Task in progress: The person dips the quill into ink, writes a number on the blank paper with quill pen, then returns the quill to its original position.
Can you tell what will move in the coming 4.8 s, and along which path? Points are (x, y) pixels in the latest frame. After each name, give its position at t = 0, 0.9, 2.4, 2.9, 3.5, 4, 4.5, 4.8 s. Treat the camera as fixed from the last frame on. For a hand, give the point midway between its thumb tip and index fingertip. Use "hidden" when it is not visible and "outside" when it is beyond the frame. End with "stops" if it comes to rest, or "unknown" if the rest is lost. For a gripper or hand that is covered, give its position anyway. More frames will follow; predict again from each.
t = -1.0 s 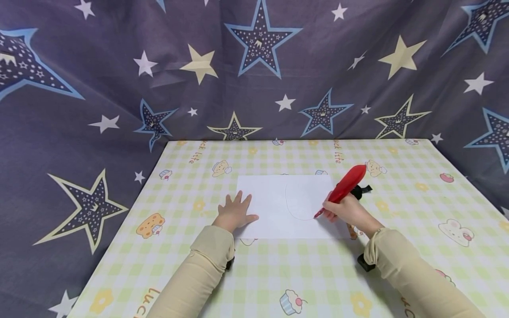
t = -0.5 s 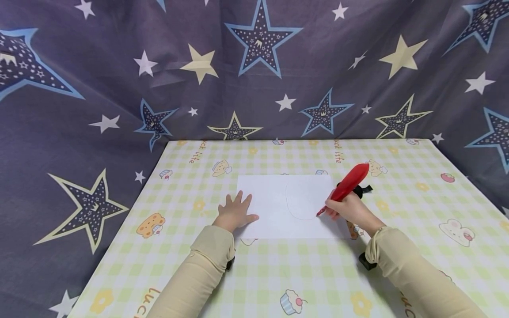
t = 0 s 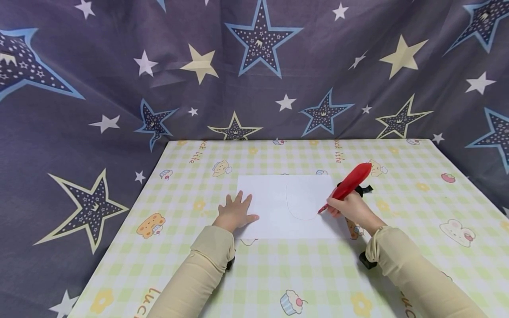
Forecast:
red feather quill pen: (348, 185) (348, 183) (343, 178) (340, 177) (336, 176) (333, 174) (330, 173) (328, 173)
right hand: (320, 201) (321, 197) (317, 191) (316, 190) (313, 188) (310, 187) stops

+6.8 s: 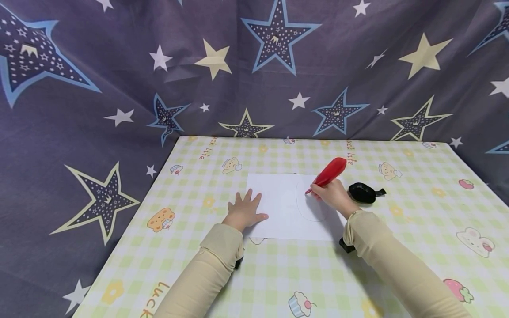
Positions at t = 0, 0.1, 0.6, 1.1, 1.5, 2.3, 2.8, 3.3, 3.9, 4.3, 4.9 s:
red feather quill pen: (328, 175) (327, 175) (324, 177) (323, 178) (322, 179) (321, 181) (329, 177) (340, 173) (354, 170) (364, 170) (378, 173)
right hand: (305, 187) (305, 187) (302, 189) (301, 190) (299, 191) (298, 193) (303, 189) (312, 185) (324, 181) (332, 181) (344, 181)

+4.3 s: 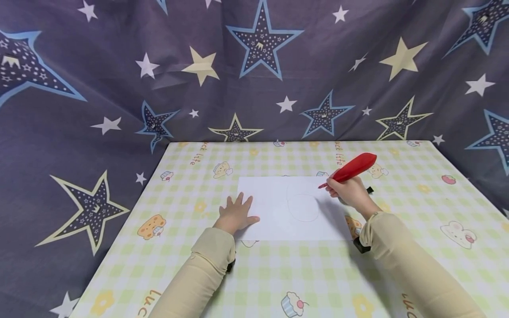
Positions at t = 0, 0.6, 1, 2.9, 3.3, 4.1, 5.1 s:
red feather quill pen: (350, 170) (363, 171) (372, 173) (405, 179) (403, 181) (388, 198) (383, 215)
right hand: (319, 181) (332, 181) (339, 181) (372, 183) (371, 183) (376, 178) (365, 196)

